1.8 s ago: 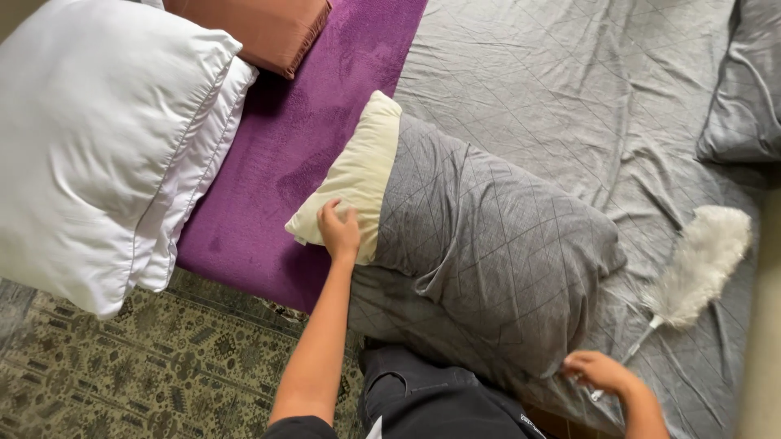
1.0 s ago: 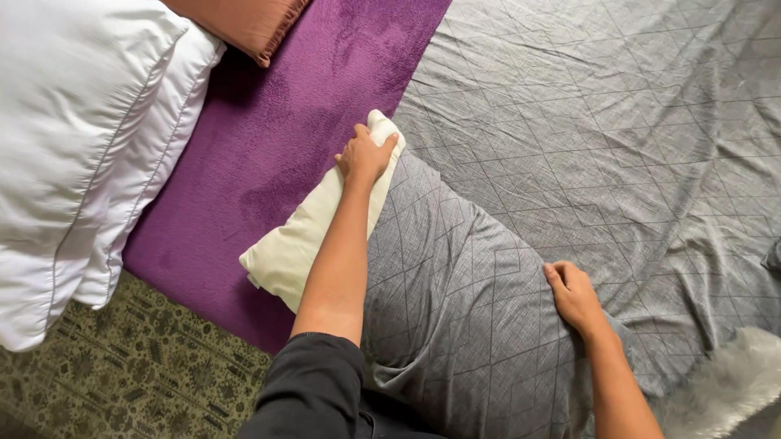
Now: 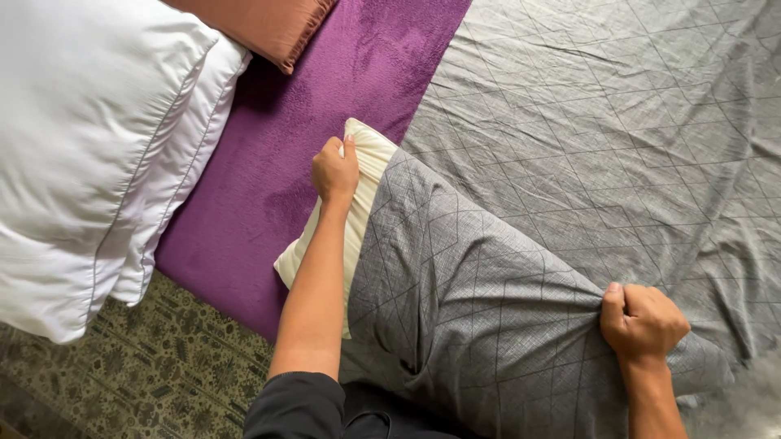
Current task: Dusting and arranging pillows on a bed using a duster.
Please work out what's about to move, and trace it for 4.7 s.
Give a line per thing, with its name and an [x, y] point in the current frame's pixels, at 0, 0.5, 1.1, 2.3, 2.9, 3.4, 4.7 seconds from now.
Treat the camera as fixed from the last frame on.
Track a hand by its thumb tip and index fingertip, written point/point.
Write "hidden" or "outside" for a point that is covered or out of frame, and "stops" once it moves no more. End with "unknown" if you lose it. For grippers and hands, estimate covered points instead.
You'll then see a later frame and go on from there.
cream pillow: [362, 195] [358, 206] [375, 204] [381, 213] [370, 196] [371, 199] [407, 191]
gray patterned pillowcase: [494, 305] [492, 316] [523, 291] [516, 340] [497, 323] [507, 327] [577, 290]
left hand: [350, 135]/[347, 152] [327, 138]/[322, 152] [314, 249]/[293, 251] [353, 287]/[363, 282] [320, 260]/[314, 259] [474, 203]/[476, 188] [401, 283]/[378, 273]
right hand: [613, 283]/[621, 305] [657, 322]/[657, 345] [601, 401]/[609, 401] outside/[503, 433] outside [632, 352]/[645, 346] [568, 397]/[546, 389]

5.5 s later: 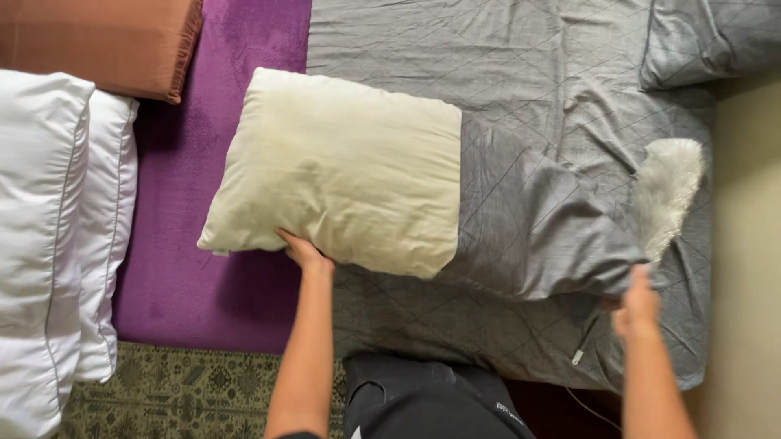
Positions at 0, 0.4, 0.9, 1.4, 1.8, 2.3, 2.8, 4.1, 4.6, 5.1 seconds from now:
cream pillow: [342, 171] [347, 175] [368, 215] [369, 225] [389, 273] [386, 280] [373, 229] [426, 248] [405, 257] [400, 227]
gray patterned pillowcase: [537, 219] [543, 219] [597, 254] [612, 288] stops
fluffy duster: [665, 198] [665, 198] [665, 198] [665, 198] [665, 198] [665, 198] [665, 198] [677, 213] [521, 265] [333, 327]
left hand: [280, 231]/[300, 228] [367, 243]/[386, 248] [317, 273]/[326, 279] [362, 308]/[363, 309] [314, 341]/[327, 348] [324, 332]/[314, 329] [205, 255]/[195, 233] [357, 346]/[351, 346] [299, 339]/[326, 315] [282, 316]/[307, 303]
right hand: [645, 270]/[630, 279] [559, 263]/[548, 261] [597, 309]/[612, 326] [519, 226]/[521, 225] [528, 364]/[536, 377] [470, 320]/[475, 310] [483, 334]/[469, 313] [600, 324]/[614, 317] [722, 318]/[709, 324] [495, 373]/[493, 362]

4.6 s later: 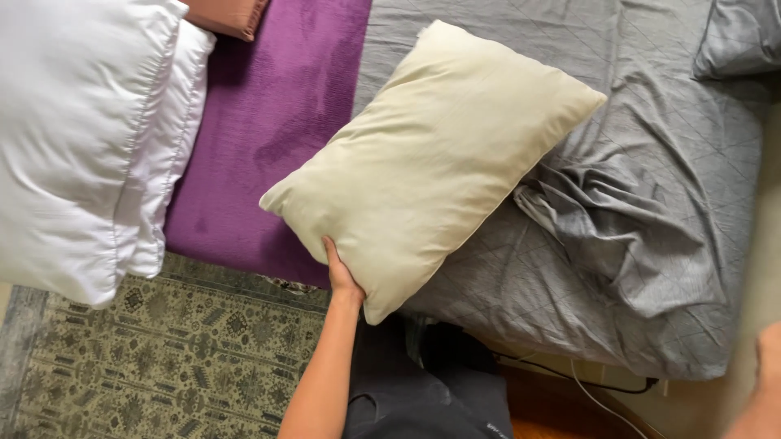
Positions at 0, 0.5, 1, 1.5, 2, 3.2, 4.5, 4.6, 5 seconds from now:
cream pillow: [433, 165] [432, 144] [415, 190] [423, 181] [420, 162] [401, 178] [388, 186] [387, 176] [378, 147]
fluffy duster: [542, 215] [354, 238] [476, 87] [429, 125] [369, 175] [510, 43] [424, 115] [398, 82] [385, 206]
left hand: [324, 236]/[350, 233] [311, 222]/[334, 222] [316, 268]/[327, 263] [316, 263]/[322, 264] [332, 232]/[346, 254] [278, 225]/[288, 224] [245, 178]/[266, 195] [297, 205]/[316, 225] [281, 192]/[311, 207]
right hand: [744, 291]/[730, 302] [501, 289]/[501, 282] [506, 265]/[501, 246] [514, 226]/[498, 198] [487, 249]/[459, 226] [533, 175]/[526, 146] [459, 228]/[459, 203] [421, 240]/[421, 211] [459, 291]/[459, 281]

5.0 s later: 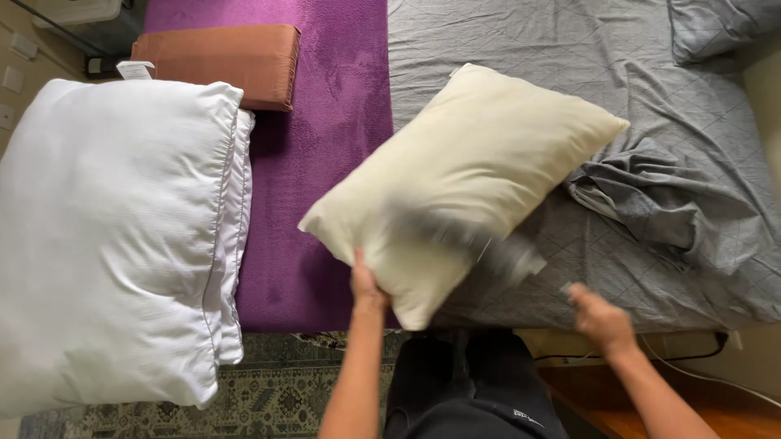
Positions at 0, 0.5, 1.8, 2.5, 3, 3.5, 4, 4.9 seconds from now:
cream pillow: [461, 183] [471, 204] [471, 201] [464, 206] [458, 209] [456, 212] [450, 218] [456, 220]
fluffy duster: [464, 238] [424, 258] [456, 223] [627, 143] [615, 123] [624, 171] [589, 169] [461, 60]
left hand: [364, 245]/[385, 255] [382, 287]/[397, 300] [371, 272]/[378, 278] [388, 292]/[387, 304] [385, 294]/[386, 311] [383, 292]/[384, 307] [382, 292]/[383, 307] [382, 302]/[392, 320]
right hand: [572, 301]/[566, 292] [591, 284]/[581, 278] [574, 280]/[567, 275] [639, 212]/[645, 211] [629, 187]/[622, 160] [626, 247]/[624, 225] [611, 261]/[607, 239] [537, 178]/[525, 158]

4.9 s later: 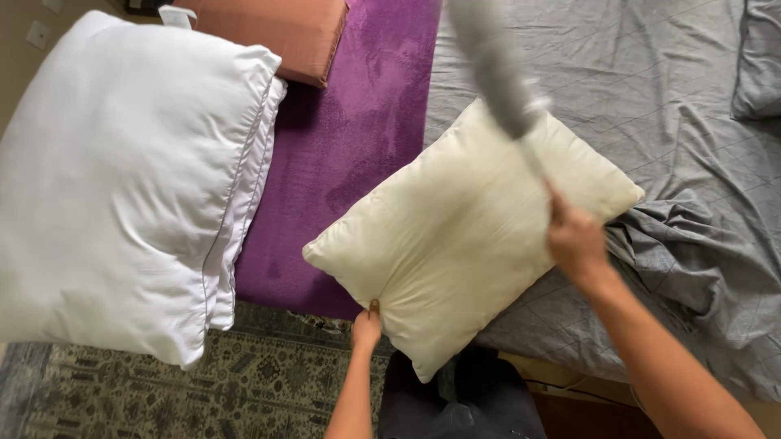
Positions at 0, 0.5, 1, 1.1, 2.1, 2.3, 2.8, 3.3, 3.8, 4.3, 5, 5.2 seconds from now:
cream pillow: [461, 232] [463, 226] [468, 232] [466, 226] [473, 238] [472, 237] [520, 143] [439, 207] [382, 187] [391, 185] [386, 195] [385, 194]
fluffy duster: [498, 73] [592, 126] [546, 158] [634, 166] [580, 97] [606, 150] [601, 146] [619, 216] [448, 210] [564, 135] [485, 136] [388, 139]
left hand: [373, 299]/[379, 318] [368, 302]/[374, 320] [369, 303]/[375, 323] [373, 313]/[375, 322] [420, 346]/[422, 349] [422, 349]/[423, 348] [464, 114]/[459, 100] [364, 301]/[353, 299] [368, 310]/[379, 301] [392, 326]/[405, 328] [331, 283]/[346, 284] [324, 262]/[334, 282]
right hand: [552, 208]/[544, 185] [608, 206]/[603, 188] [611, 265]/[596, 241] [650, 259]/[650, 240] [645, 228]/[637, 195] [645, 208]/[629, 183] [617, 242]/[619, 219] [665, 313]/[654, 298] [545, 332]/[539, 318] [576, 226]/[576, 229] [516, 245]/[515, 245] [463, 275]/[461, 268]

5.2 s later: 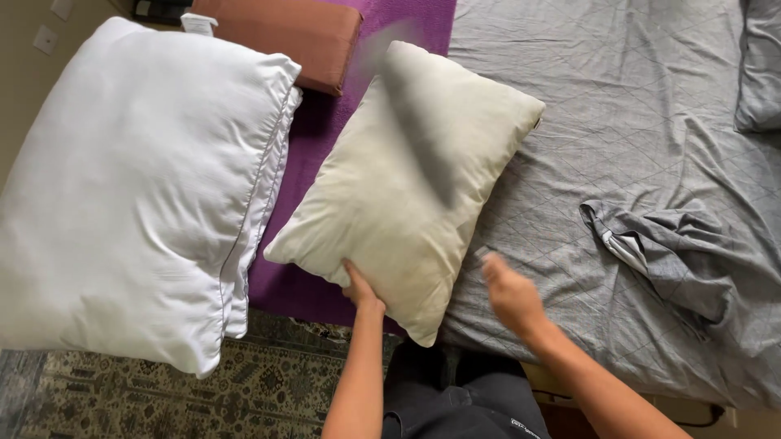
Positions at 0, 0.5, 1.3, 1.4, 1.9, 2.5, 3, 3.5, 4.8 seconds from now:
cream pillow: [405, 189] [412, 194] [406, 209] [407, 216] [396, 202] [406, 196] [406, 194] [414, 195] [427, 187]
fluffy duster: [417, 132] [488, 81] [371, 49] [465, 117] [504, 150] [524, 137] [500, 181] [485, 199] [547, 240]
left hand: [344, 256]/[351, 277] [372, 282]/[382, 289] [364, 299]/[367, 310] [364, 299]/[366, 314] [360, 290]/[367, 313] [362, 284]/[367, 308] [360, 285]/[368, 300] [388, 294]/[392, 297] [424, 306]/[421, 309]
right hand: [492, 267]/[488, 261] [536, 164]/[540, 175] [490, 150]/[490, 162] [527, 183]/[527, 194] [546, 226]/[544, 233] [526, 215]/[527, 221] [490, 284]/[490, 288] [485, 309]/[483, 312] [511, 355]/[501, 369]

